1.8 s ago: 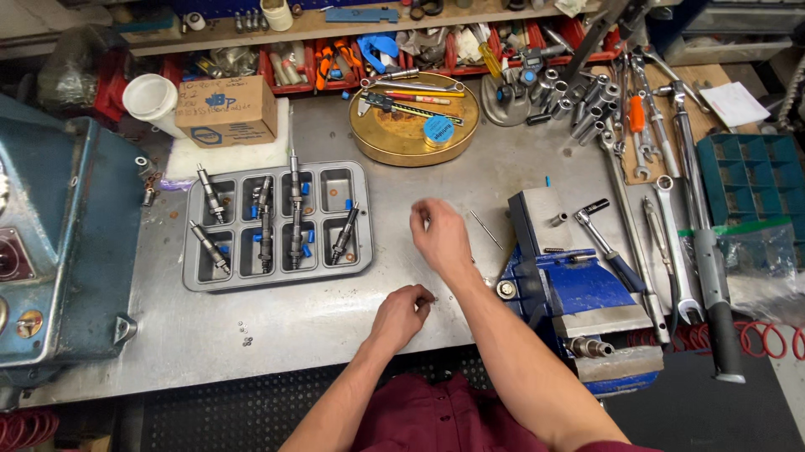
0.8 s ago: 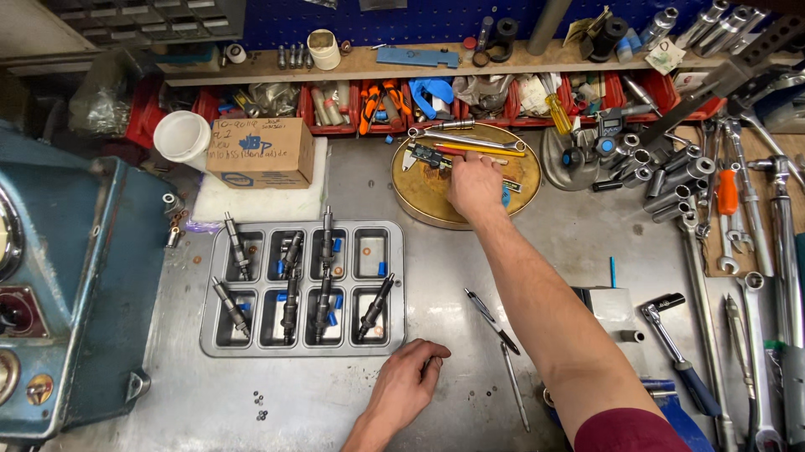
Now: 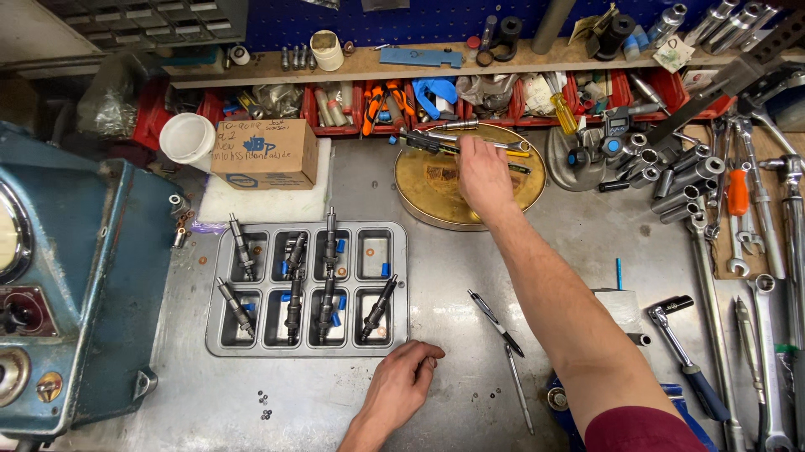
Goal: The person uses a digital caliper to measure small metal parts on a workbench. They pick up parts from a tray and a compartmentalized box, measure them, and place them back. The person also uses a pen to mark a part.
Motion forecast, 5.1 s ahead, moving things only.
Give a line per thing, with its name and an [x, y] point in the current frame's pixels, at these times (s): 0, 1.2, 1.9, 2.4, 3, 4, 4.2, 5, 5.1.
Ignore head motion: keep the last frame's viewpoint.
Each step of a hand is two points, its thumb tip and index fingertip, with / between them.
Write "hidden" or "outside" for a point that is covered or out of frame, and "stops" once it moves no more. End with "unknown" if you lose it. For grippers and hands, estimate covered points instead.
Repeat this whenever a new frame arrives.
digital caliper: [450, 148] [409, 279] [535, 416] [542, 410] [512, 427] outside outside outside outside
left hand: [427, 362]/[442, 356] outside [478, 413]/[478, 401] [488, 393]/[487, 391] [473, 415]/[466, 376] [434, 410]/[442, 392] [457, 432]/[454, 421] [472, 424]/[470, 422] [475, 422]/[472, 422]
right hand: [466, 160]/[465, 153] [418, 293]/[427, 270] [536, 446]/[539, 418] [537, 442]/[544, 420] [507, 441]/[516, 427] outside/[503, 449] outside outside/[533, 451] outside/[534, 451]

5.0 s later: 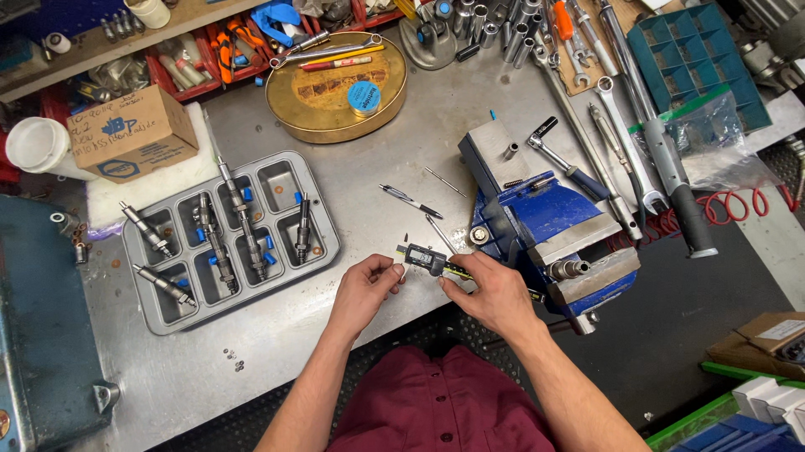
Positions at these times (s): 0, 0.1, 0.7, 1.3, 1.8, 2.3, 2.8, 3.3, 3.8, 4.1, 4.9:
digital caliper: [444, 266] [446, 266] [450, 261] [466, 256] [461, 255] [444, 260] [439, 260] [446, 260] [465, 246] [470, 247] [472, 255]
left hand: [400, 269]/[402, 272] [402, 267]/[403, 272] [403, 262]/[402, 267] [414, 273]/[410, 269] [407, 260]/[405, 260] [393, 255]/[397, 261] [384, 251]/[390, 262] [404, 253]/[402, 258] [405, 275]/[404, 270] [410, 275]/[412, 267] [421, 252]/[420, 258]
right hand: [442, 281]/[449, 262] [443, 280]/[450, 261] [447, 279]/[453, 258] [464, 270]/[473, 255] [461, 268]/[468, 250] [443, 272]/[449, 254] [438, 272]/[443, 254] [443, 271]/[451, 254] [465, 260]/[473, 243] [468, 262]/[477, 246] [470, 268]/[478, 250]

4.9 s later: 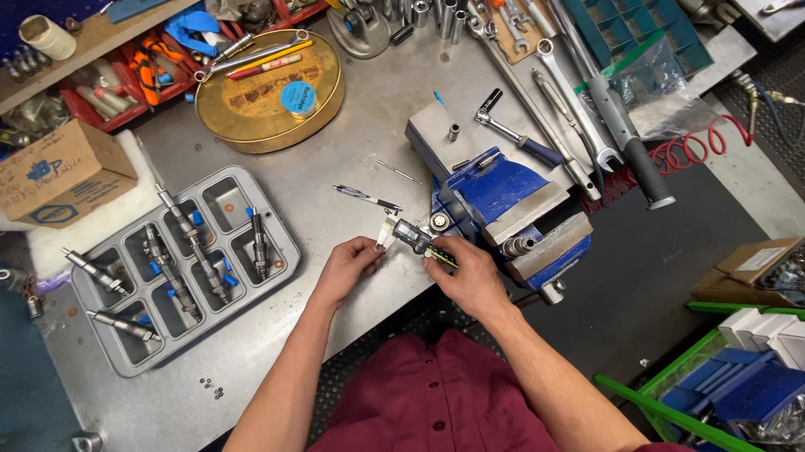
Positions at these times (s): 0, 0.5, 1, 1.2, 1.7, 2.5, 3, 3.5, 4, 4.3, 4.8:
digital caliper: [429, 247] [403, 261] [407, 263] [408, 263] [413, 260] [418, 258] [418, 257] [420, 254] [421, 247] [416, 250] [422, 254]
left hand: [382, 250]/[382, 256] [354, 265]/[357, 274] [352, 262]/[355, 276] [368, 266]/[365, 272] [372, 260]/[370, 266] [376, 256]/[373, 262] [375, 256]/[374, 262] [375, 259]/[373, 264] [351, 287]/[350, 280] stops
right hand: [428, 261]/[434, 241] [407, 273]/[406, 254] [408, 275]/[413, 256] [410, 276]/[415, 258] [414, 273]/[420, 256] [418, 270]/[425, 253] [418, 270]/[427, 254] [422, 268]/[422, 248] [418, 260]/[427, 244] [411, 264]/[424, 248] [416, 269]/[429, 255]

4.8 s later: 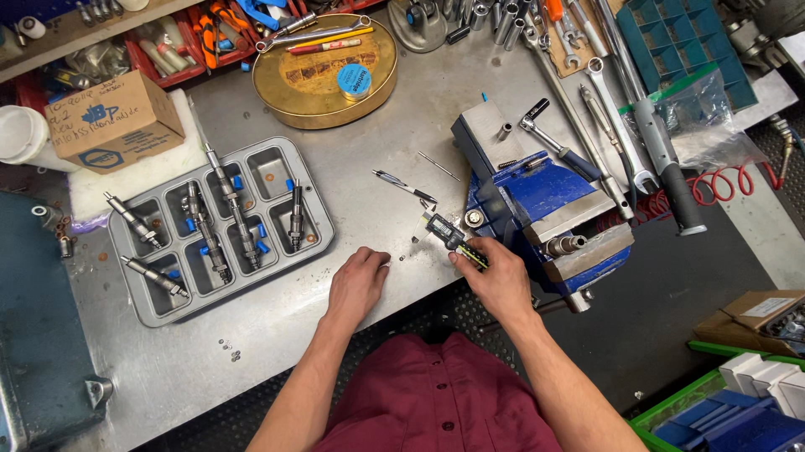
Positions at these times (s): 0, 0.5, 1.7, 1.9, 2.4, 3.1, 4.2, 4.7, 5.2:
digital caliper: [460, 244] [415, 252] [340, 288] [333, 286] [280, 328] [301, 300] [285, 302] [269, 295] [249, 305]
left hand: [386, 271]/[387, 264] [356, 308]/[361, 306] [230, 364]/[226, 361] [224, 363]/[221, 363] [248, 352]/[255, 351] [253, 329]/[261, 337] [240, 360]/[232, 362] [206, 366]/[210, 367] [217, 344]/[219, 343]
right hand: [453, 257]/[467, 245] [412, 264]/[425, 251] [340, 302]/[351, 288] [332, 301]/[344, 286] [287, 338]/[280, 320] [308, 310]/[302, 293] [294, 315]/[289, 295] [277, 309]/[270, 289] [247, 321]/[253, 300]

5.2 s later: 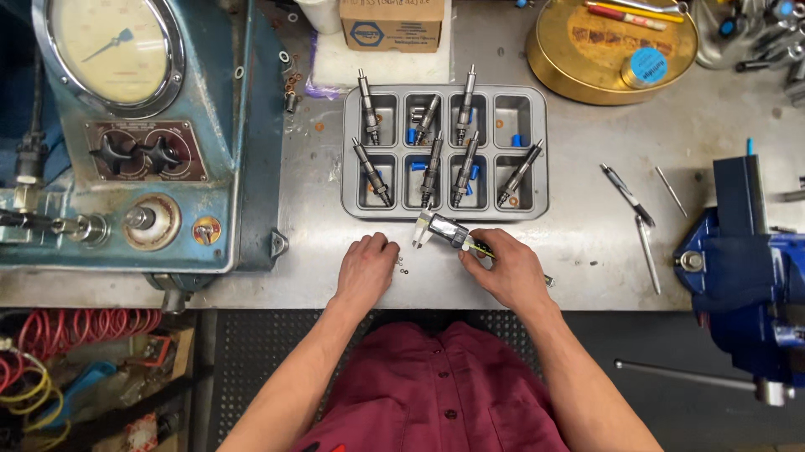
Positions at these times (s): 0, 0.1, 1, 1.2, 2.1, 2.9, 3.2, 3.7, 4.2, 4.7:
digital caliper: [467, 241] [464, 243] [452, 251] [453, 251] [452, 242] [463, 236] [465, 244] stops
left hand: [391, 256]/[392, 256] [391, 252]/[390, 252] [397, 251]/[402, 241] [400, 254]/[405, 235] [404, 247]/[406, 249] [394, 265]/[392, 265] [395, 252]/[396, 254] [392, 261]/[393, 262] [395, 261]/[395, 260] [398, 264]/[394, 269]

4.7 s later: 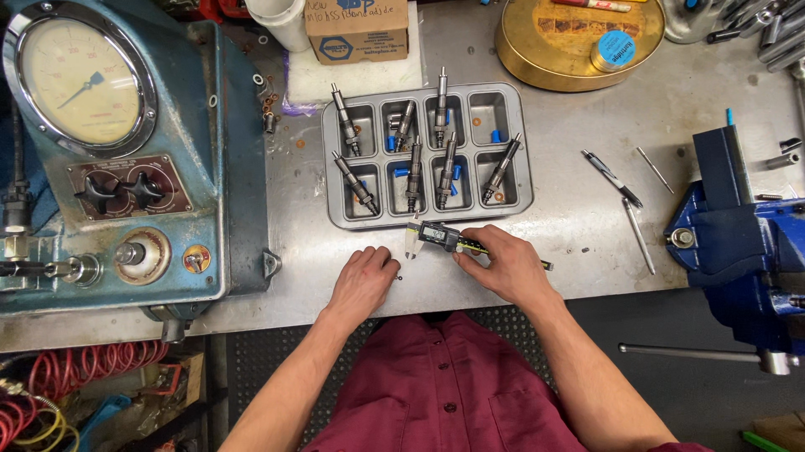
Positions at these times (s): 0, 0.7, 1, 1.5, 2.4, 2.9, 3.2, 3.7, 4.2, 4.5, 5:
digital caliper: [457, 240] [457, 241] [455, 242] [455, 252] [449, 257] [456, 253] [511, 252] [666, 260] [681, 257] stops
small metal shim washer: hidden hidden hidden [401, 269] [402, 283] [411, 259] [455, 251] hidden hidden hidden hidden
left hand: [392, 271]/[389, 275] [385, 271]/[384, 271] [394, 279]/[392, 279] [400, 269]/[401, 269] [389, 261]/[403, 270] [412, 261]/[409, 263] [459, 255]/[453, 252] [578, 255]/[577, 249] [596, 252]/[592, 244] [602, 250]/[599, 246] [595, 252]/[590, 246]
right hand: [460, 255]/[462, 235] [460, 256]/[463, 236] [457, 257]/[460, 237] [456, 264]/[457, 244] [451, 271]/[456, 251] [454, 268]/[462, 248] [507, 268]/[517, 250] [655, 273]/[679, 264] [673, 269]/[693, 257] stops

